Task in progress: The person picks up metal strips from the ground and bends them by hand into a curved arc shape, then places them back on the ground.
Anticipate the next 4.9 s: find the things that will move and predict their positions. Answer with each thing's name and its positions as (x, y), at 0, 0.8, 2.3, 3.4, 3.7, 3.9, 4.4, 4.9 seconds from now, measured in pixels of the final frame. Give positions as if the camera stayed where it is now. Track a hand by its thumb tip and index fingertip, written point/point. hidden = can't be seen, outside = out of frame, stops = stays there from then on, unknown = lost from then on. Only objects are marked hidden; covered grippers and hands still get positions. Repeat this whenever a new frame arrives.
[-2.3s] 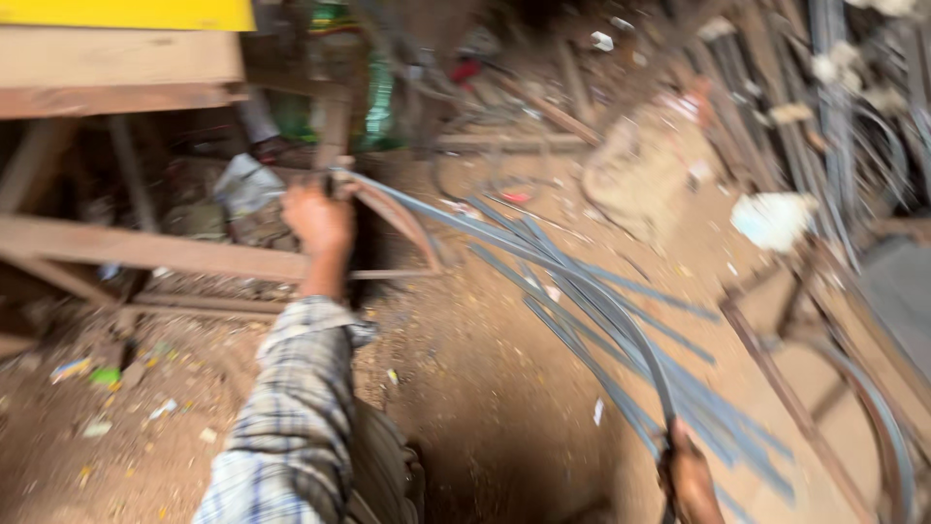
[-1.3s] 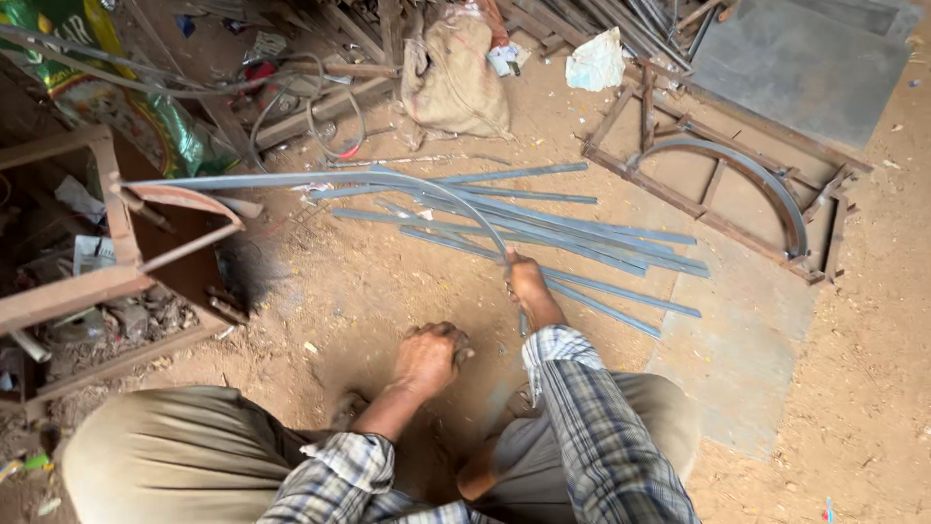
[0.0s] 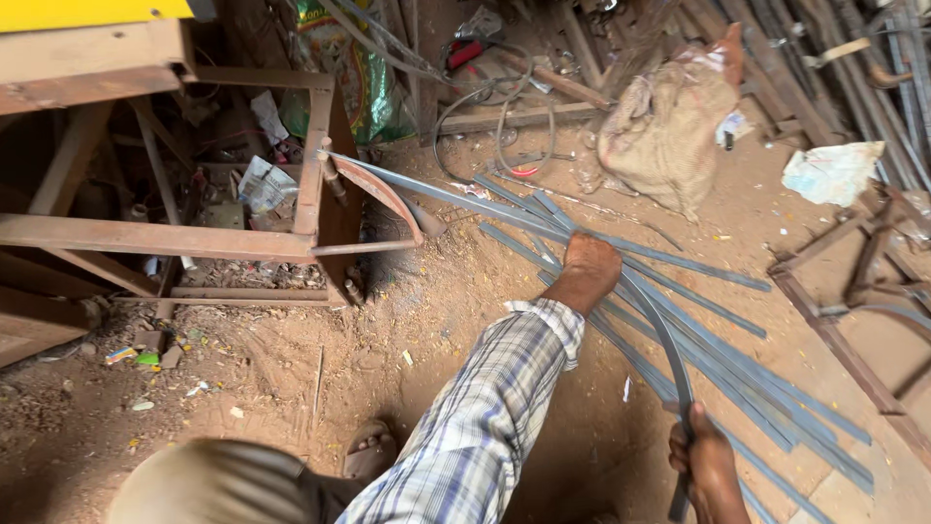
gray flat metal strip: (560, 237) (541, 226) (521, 292) (517, 279) (521, 295) (524, 300) (526, 308) (509, 314)
left hand: (614, 262)/(613, 254) (607, 281)/(603, 255) (566, 392)/(552, 366) (555, 360)/(561, 347) (557, 379)/(560, 367) (557, 387)/(561, 373) (546, 399)/(553, 390) (513, 407)/(522, 402)
right hand: (697, 403)/(669, 412) (597, 276)/(604, 281) (569, 362)/(569, 366) (558, 346)/(557, 361) (555, 367)/(552, 384) (558, 375)/(553, 391) (558, 393)/(553, 406) (525, 401)/(520, 410)

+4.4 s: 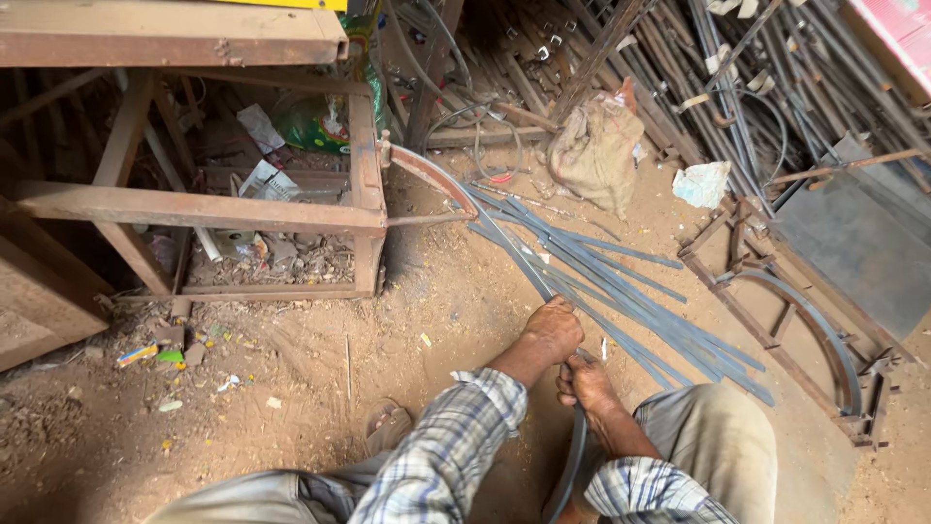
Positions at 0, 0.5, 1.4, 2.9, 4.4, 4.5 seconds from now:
gray flat metal strip: (535, 281) (520, 289) (504, 270) (507, 229) (502, 244) (502, 246)
left hand: (567, 348)/(569, 342) (538, 362)/(543, 358) (556, 350)/(555, 344) (562, 291)/(558, 288) (546, 358)/(535, 379) (545, 358)/(533, 378)
right hand: (566, 350)/(565, 360) (539, 363)/(535, 371) (577, 376)/(563, 378) (561, 293)/(561, 315) (522, 284)/(508, 297) (520, 284)/(505, 293)

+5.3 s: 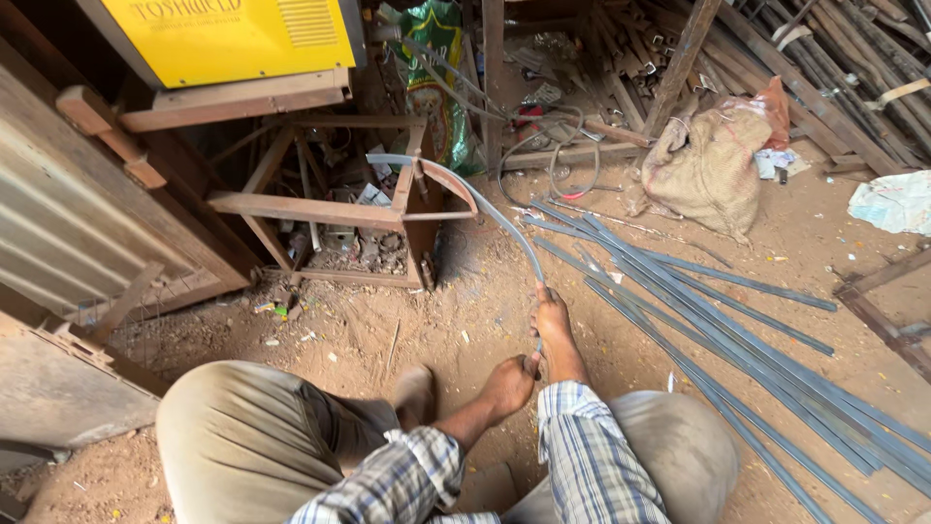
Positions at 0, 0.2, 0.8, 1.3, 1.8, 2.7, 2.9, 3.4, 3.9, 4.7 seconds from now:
gray flat metal strip: (529, 256) (533, 256) (534, 244) (544, 258) (546, 258) (518, 244) (511, 226) (497, 205) (506, 206) (500, 197)
left hand: (544, 342)/(541, 371) (547, 339)/(554, 369) (564, 337)/(576, 369) (569, 339)/(582, 374) (553, 368)/(557, 408) (540, 348)/(550, 378) (546, 309)/(559, 336) (547, 265)/(564, 288) (557, 276)/(567, 303) (553, 316)/(552, 326)
right hand: (539, 276)/(527, 289) (542, 277)/(529, 289) (551, 277)/(547, 295) (570, 296)/(564, 317) (570, 315)/(563, 339) (548, 288)/(532, 298) (541, 259)/(527, 270) (532, 230)/(519, 246) (556, 247)/(539, 266) (553, 296)/(564, 297)

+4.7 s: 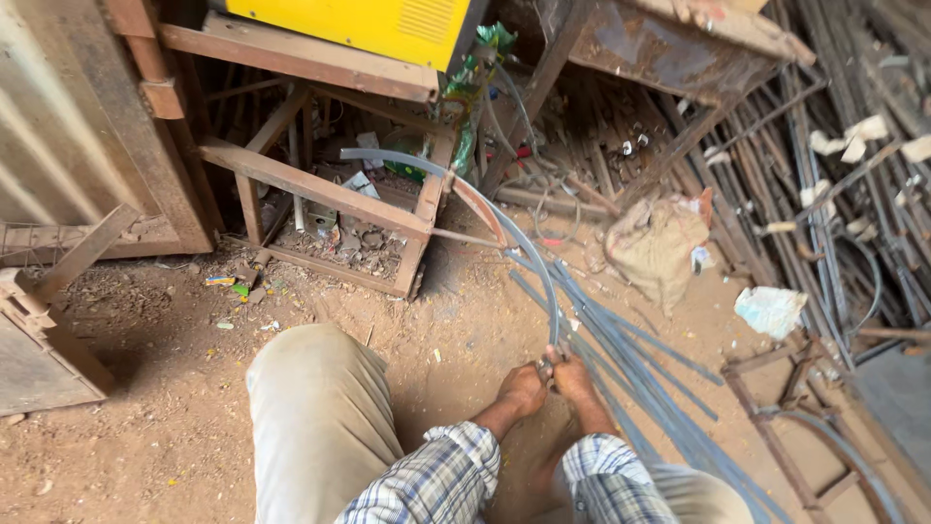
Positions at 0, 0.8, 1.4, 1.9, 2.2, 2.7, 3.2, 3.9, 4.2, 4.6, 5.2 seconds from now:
gray flat metal strip: (518, 236) (504, 241) (508, 253) (505, 250) (499, 249) (495, 252) (498, 268) (483, 242) (482, 226) (476, 219) (486, 228)
left hand: (555, 363)/(545, 370) (543, 373)/(545, 386) (544, 397)/(538, 429) (495, 402)/(485, 420) (479, 397)/(458, 418) (482, 413)/(454, 416) (450, 464)/(446, 457) (482, 401)/(461, 421) (502, 358)/(497, 387) (506, 343)/(501, 371) (503, 397)/(491, 369)
right hand: (544, 340)/(547, 341) (533, 286)/(522, 303) (544, 316)/(532, 336) (525, 323)/(512, 340) (515, 326)/(500, 340) (499, 319)/(496, 333) (505, 328)/(497, 348) (513, 311)/(494, 322) (515, 285)/(496, 298) (507, 267)/(492, 285) (503, 288)/(500, 306)

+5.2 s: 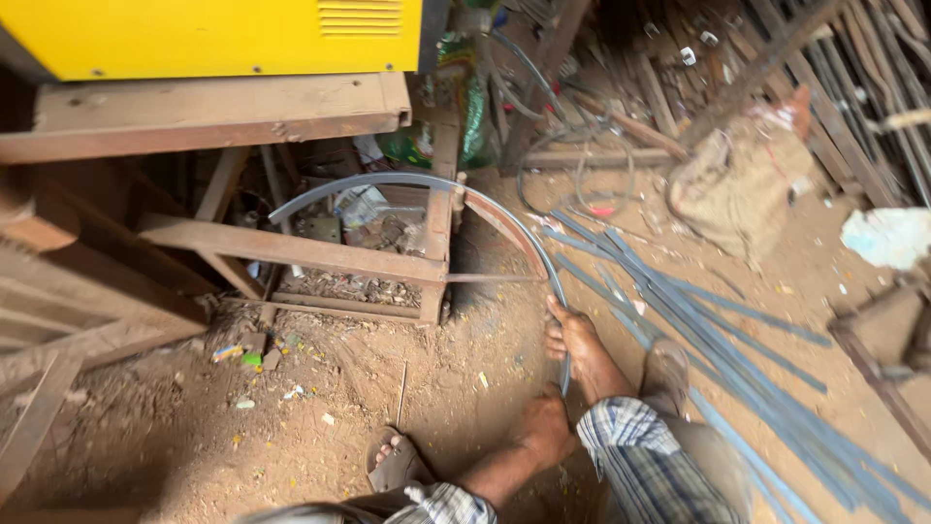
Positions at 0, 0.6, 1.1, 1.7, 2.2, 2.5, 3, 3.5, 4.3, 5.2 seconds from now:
gray flat metal strip: (518, 224) (530, 234) (518, 225) (527, 235) (543, 244) (538, 246) (550, 282) (554, 290) (556, 284) (512, 191)
left hand: (568, 437)/(548, 398) (568, 455)/(554, 419) (575, 424)/(554, 413) (542, 453)/(529, 420) (530, 477)/(528, 440) (555, 464)/(545, 430) (501, 470)/(494, 460) (493, 486)/(495, 468) (510, 460)/(508, 454) (414, 427)/(406, 421)
right hand: (550, 298)/(548, 318) (561, 312)/(561, 334) (558, 304)/(553, 327) (555, 313)/(548, 335) (564, 332)/(556, 351) (572, 317)/(553, 336) (559, 362)/(538, 382) (548, 340)/(547, 361) (550, 330)/(555, 344) (592, 355)/(625, 311)

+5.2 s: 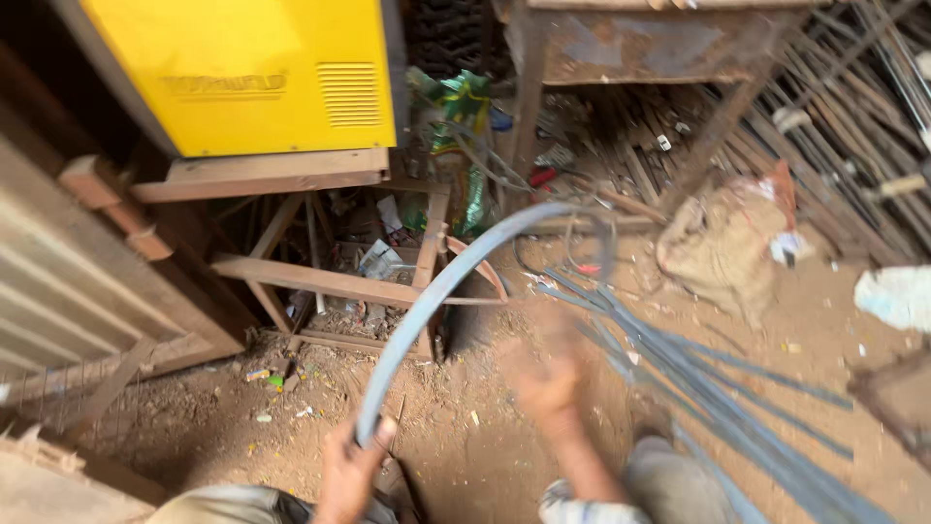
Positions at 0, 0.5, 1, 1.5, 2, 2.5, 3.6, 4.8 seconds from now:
gray flat metal strip: (487, 242) (430, 214) (179, 251) outside outside hidden hidden hidden
left hand: (391, 428)/(388, 427) (243, 320)/(294, 346) outside outside (81, 447)/(69, 441) (499, 445)/(498, 426) (483, 319)/(461, 280) (433, 339)/(423, 324)
right hand: (517, 344)/(542, 310) (644, 311)/(635, 321) (379, 273)/(371, 287) outside (249, 397)/(262, 361) (467, 517)/(480, 484) (749, 466)/(765, 463) (715, 516)/(721, 510)

